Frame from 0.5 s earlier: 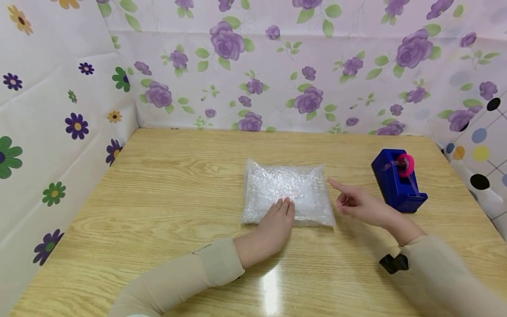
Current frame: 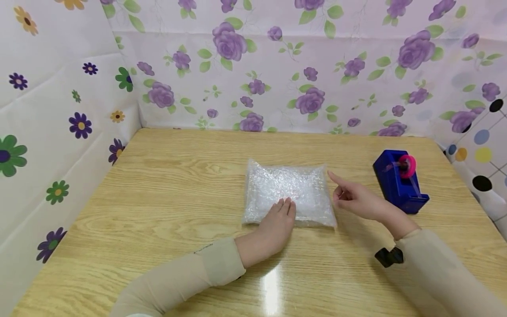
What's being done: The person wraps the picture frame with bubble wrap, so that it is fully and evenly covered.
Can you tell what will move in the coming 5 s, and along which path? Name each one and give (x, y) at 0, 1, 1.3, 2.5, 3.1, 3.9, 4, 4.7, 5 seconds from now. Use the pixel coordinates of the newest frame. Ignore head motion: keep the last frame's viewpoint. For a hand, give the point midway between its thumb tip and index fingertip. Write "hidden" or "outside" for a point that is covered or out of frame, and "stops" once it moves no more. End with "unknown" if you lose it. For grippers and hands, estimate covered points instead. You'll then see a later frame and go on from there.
strip of clear tape: (331, 188) (309, 188) (303, 187) (289, 194) (290, 196) (291, 196) (292, 197) stops
right hand: (326, 185) (306, 185) (300, 183) (288, 191) (290, 191) (291, 193) (291, 194) (295, 192) (295, 193)

